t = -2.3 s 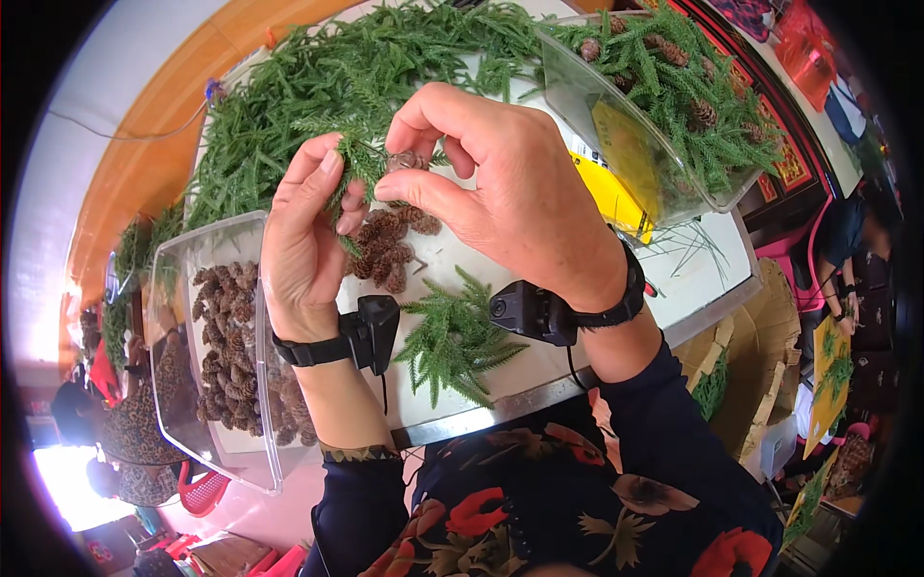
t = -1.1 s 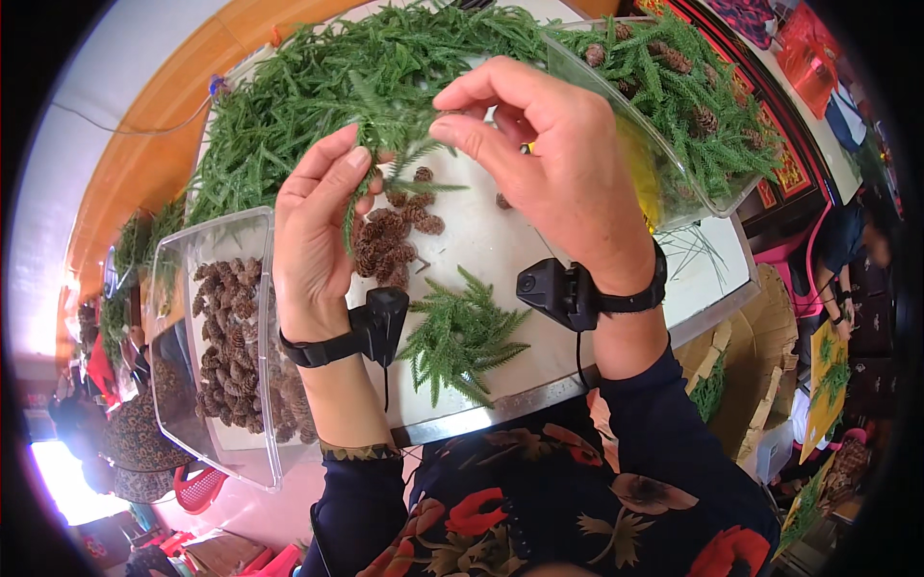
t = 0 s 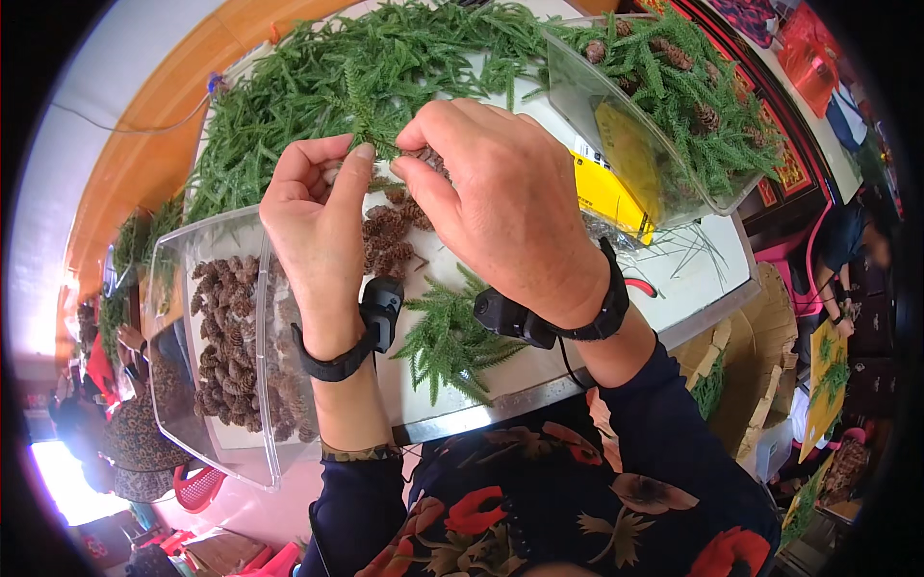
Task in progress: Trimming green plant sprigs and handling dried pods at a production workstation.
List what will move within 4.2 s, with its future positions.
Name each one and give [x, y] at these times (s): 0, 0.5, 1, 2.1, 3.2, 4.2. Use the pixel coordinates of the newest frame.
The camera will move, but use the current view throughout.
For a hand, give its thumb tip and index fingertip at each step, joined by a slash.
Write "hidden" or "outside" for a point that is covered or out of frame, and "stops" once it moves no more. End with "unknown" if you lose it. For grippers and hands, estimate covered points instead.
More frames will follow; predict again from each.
green artificial pine sprig: [375, 127] [377, 135] [378, 146] [436, 287] [467, 364] [501, 407]
brown pine cone on a wire: [424, 162] [434, 162] [441, 159] [497, 355] [500, 425] [502, 437]
left hand: [363, 152]/[353, 144] [360, 150]/[357, 146] [347, 141]/[355, 154] [433, 307]/[427, 305] [443, 389]/[448, 369] [495, 430]/[485, 420]
right hand: [417, 160]/[431, 144] [422, 160]/[431, 143] [428, 165]/[440, 144] [488, 355]/[498, 349] [480, 414]/[494, 416] [534, 454]/[550, 420]

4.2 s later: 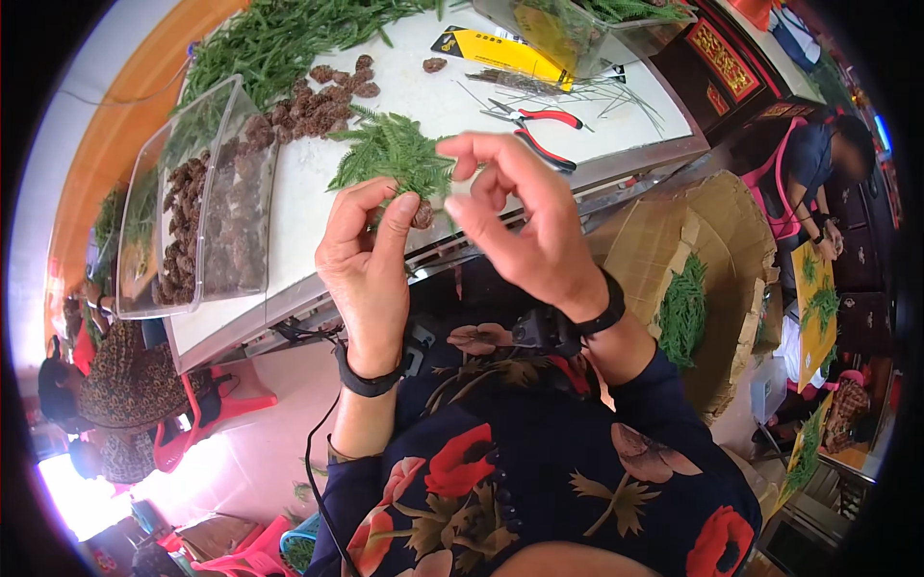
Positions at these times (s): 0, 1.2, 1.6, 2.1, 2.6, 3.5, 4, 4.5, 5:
green artificial pine sprig: [413, 173] [451, 209] [443, 215] [428, 198] [424, 182] [392, 181] [394, 187] [400, 192] [407, 192]
brown pine cone on a wire: [420, 215] [432, 227] [426, 234] [411, 228] [415, 230] [463, 224] [434, 203] [445, 205] [461, 208]
left hand: [409, 201]/[400, 193] [426, 207]/[421, 191] [420, 214]/[417, 198] [397, 201]/[397, 191] [398, 193]/[396, 181] [355, 185]/[359, 170] [367, 187]/[370, 179] [370, 191]/[381, 188] [386, 199]/[391, 195]
right hand: [449, 210]/[452, 150] [431, 186]/[431, 172] [431, 182]/[438, 186] [449, 179]/[459, 170] [425, 237]/[438, 208] [470, 238]/[460, 207] [443, 211]/[420, 207] [452, 205]/[428, 207] [467, 207]/[440, 206]

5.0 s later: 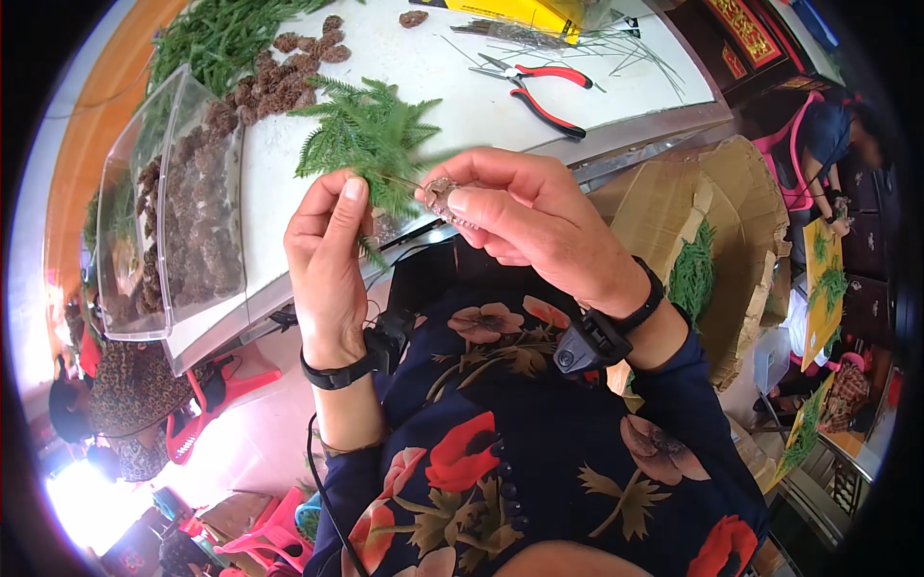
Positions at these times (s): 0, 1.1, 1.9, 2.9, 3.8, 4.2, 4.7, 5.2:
green artificial pine sprig: [383, 176] [370, 162] [376, 163] [354, 137] [344, 133] [353, 134] [366, 138] [376, 129]
brown pine cone on a wire: [446, 199] [452, 195] [432, 198] [380, 148] [423, 159] [402, 152] [396, 155] [383, 176]
left hand: [358, 188]/[364, 179] [374, 193]/[360, 171] [368, 194]/[352, 171] [306, 162]/[332, 149] [318, 154]/[306, 129] [323, 158]/[308, 130] [339, 167]/[351, 146] [358, 157]/[360, 155]
right hand: [453, 200]/[421, 196] [462, 192]/[426, 192] [441, 201]/[408, 197] [387, 147]/[361, 150] [433, 166]/[406, 150] [408, 150]/[385, 148] [401, 152]/[390, 144] [408, 168]/[406, 150]

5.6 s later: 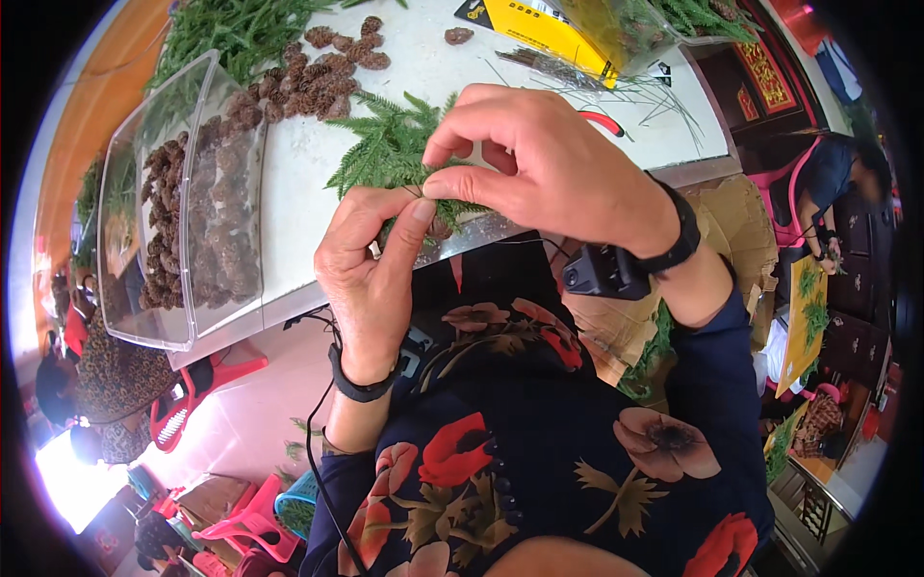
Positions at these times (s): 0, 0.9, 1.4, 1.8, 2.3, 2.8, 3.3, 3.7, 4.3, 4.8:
green artificial pine sprig: [450, 211] [456, 209] [457, 228] [467, 278] [458, 307] [434, 236] [442, 307] [429, 256] [437, 288] [435, 252]
brown pine cone on a wire: [436, 228] [429, 241] [423, 258] [422, 294] [415, 307] [403, 300] [392, 294] [393, 292] [394, 289] [397, 273]
red and black needle-nose pliers: [589, 120] [565, 121] [565, 112] [496, 158] [474, 199] [485, 191] [473, 193] [481, 207] [483, 184] [483, 180]
left hand: [429, 207]/[423, 204] [421, 206]/[423, 188] [407, 211]/[412, 196] [412, 242]/[426, 227] [417, 249]/[436, 233] [406, 216]/[406, 207] [408, 233]/[431, 221] [403, 225]/[407, 217] [404, 219]/[425, 213] [405, 210]/[410, 198]
right hand: [440, 182]/[436, 158] [575, 158]/[577, 106] [579, 138]/[572, 113] [520, 159]/[491, 143] [501, 190]/[464, 182] [536, 213]/[526, 186] [494, 195]/[470, 170] [530, 228]/[517, 200] [505, 185]/[480, 164] [520, 195]/[500, 169]

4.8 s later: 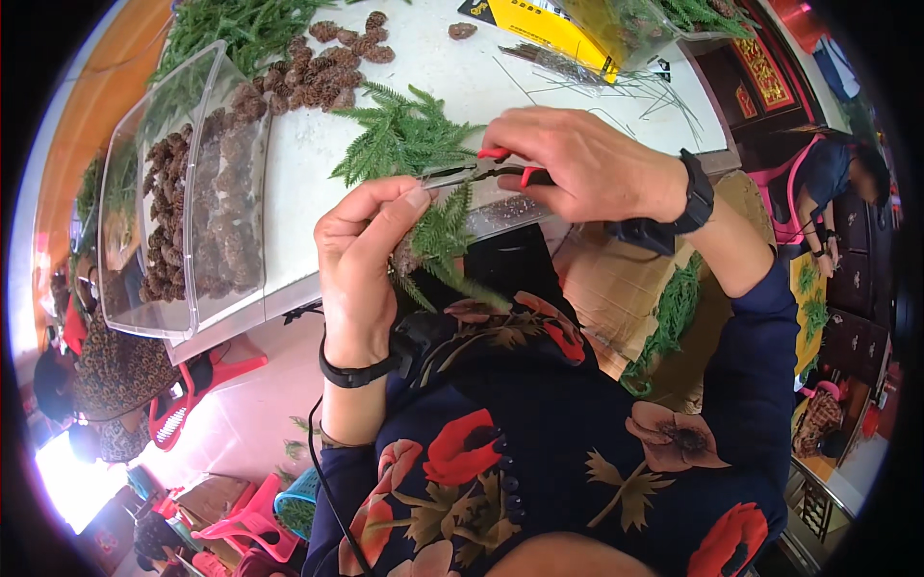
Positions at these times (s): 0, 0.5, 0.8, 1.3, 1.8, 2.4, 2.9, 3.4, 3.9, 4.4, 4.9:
green artificial pine sprig: [440, 238] [442, 285] [440, 250] [426, 232] [445, 248] [431, 236] [454, 230] [439, 225] stops
brown pine cone on a wire: [403, 260] [393, 278] [395, 268] [399, 252] [404, 263] [399, 253] [405, 246] [412, 240] hidden hidden hidden
red and black needle-nose pliers: [488, 169] [487, 173] [488, 180] [491, 185] [490, 172] [488, 180] [491, 177] [496, 175] [488, 185] [484, 188] [483, 192]
left hand: [411, 197]/[417, 185] [419, 219]/[435, 211] [418, 205]/[426, 196] [402, 194]/[408, 181] [412, 205]/[431, 194] [397, 197]/[407, 176] [422, 203]/[433, 186] [415, 197]/[418, 175] [411, 200]/[411, 177] [405, 201]/[408, 177] [402, 203]/[406, 179]
right hand: [524, 185]/[504, 158] [511, 171]/[489, 149] [519, 195]/[519, 176] [511, 207]/[521, 183] [512, 200]/[519, 171] [507, 206]/[523, 178] [510, 205]/[528, 185] [511, 203]/[532, 180] [514, 213]/[525, 189] [515, 215]/[522, 189] [499, 225]/[502, 201]

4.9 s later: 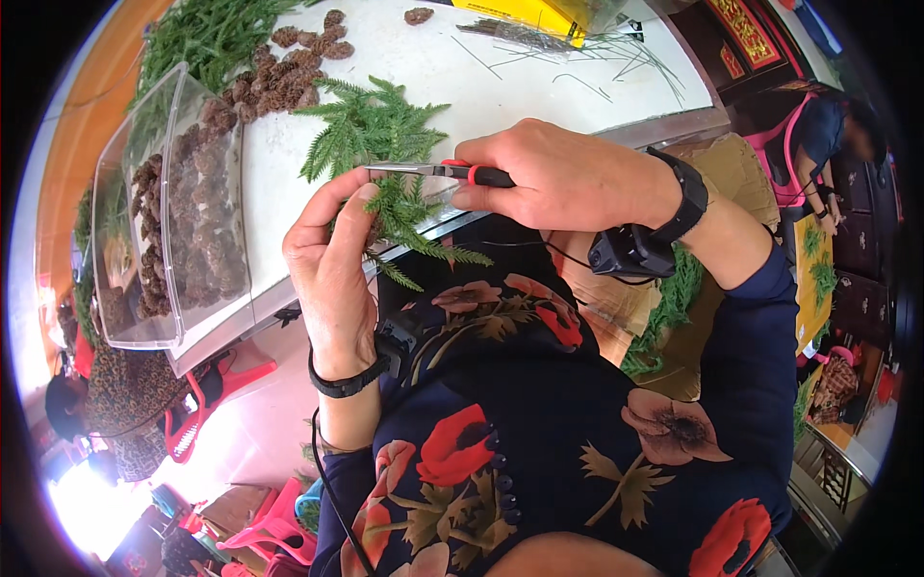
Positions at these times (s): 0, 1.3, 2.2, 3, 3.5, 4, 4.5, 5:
green artificial pine sprig: [401, 216] [397, 188] [410, 240] [365, 257] [360, 265] hidden hidden hidden
red and black needle-nose pliers: [445, 170] [452, 146] [453, 206] [401, 198] [381, 206] hidden hidden outside
left hand: [363, 191]/[366, 167] [385, 198]/[368, 164] [382, 239]/[377, 205] [345, 250]/[338, 214] [331, 253]/[321, 219] [313, 209]/[301, 187] [319, 203]/[319, 191] [318, 206]/[317, 195]
right hand: [463, 202]/[467, 178] [485, 169]/[491, 137] [486, 241]/[500, 206] [437, 221]/[429, 193] [439, 204]/[424, 184] outside outside [724, 3]/outside

